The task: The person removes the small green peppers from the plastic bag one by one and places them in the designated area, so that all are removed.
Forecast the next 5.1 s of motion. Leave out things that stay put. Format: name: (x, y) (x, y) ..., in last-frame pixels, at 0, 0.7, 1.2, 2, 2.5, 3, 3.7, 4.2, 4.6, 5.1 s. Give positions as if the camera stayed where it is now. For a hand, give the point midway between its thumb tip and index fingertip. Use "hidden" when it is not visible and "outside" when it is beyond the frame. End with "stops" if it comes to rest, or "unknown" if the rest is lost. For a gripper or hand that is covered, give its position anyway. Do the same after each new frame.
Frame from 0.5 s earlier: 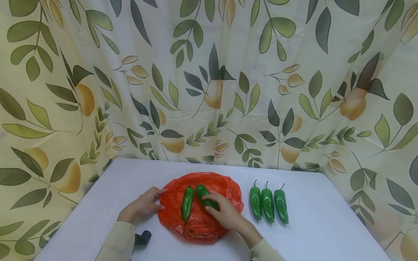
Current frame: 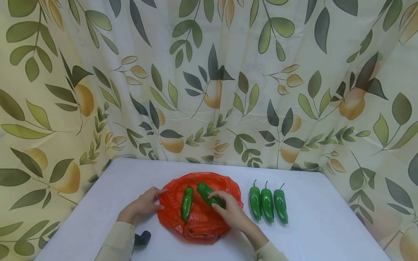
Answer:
small green pepper: (210, 196) (222, 196) (230, 195) (250, 190) (264, 191) (274, 192) (294, 195) (298, 200) (297, 206) (295, 210)
right hand: (217, 201) (228, 195) (232, 197) (257, 187) (265, 186) (275, 187) (299, 190) (302, 193) (301, 198) (300, 202)

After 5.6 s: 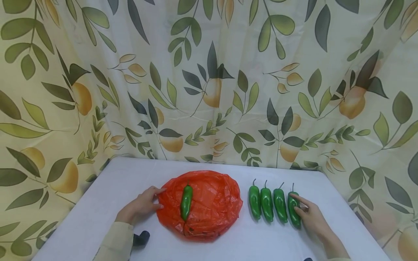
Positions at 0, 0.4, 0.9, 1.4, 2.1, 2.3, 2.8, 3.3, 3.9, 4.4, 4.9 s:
right hand: (300, 200) (300, 199) (301, 197) (297, 192) (269, 196) (263, 198) (239, 200) (213, 201) (195, 201) (188, 204) (193, 198)

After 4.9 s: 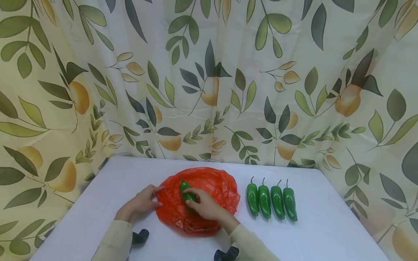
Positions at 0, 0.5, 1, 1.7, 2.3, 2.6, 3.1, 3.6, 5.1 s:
small green pepper: (188, 194) (201, 190) (214, 190) (228, 188) (246, 176) (253, 176) (260, 173) (262, 178) (273, 187)
right hand: (192, 196) (205, 193) (219, 194) (234, 191) (253, 174) (264, 171) (264, 172) (274, 165) (278, 179)

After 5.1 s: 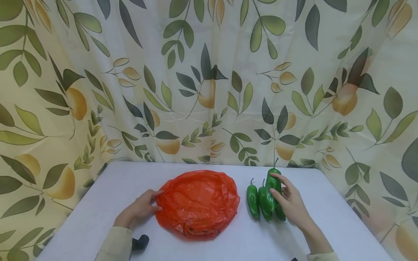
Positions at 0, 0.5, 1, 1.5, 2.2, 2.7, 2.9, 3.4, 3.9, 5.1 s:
small green pepper: (273, 188) (281, 192) (286, 196) (293, 195) (303, 199) (305, 207) stops
right hand: (277, 180) (286, 183) (291, 187) (299, 187) (308, 190) (310, 197) stops

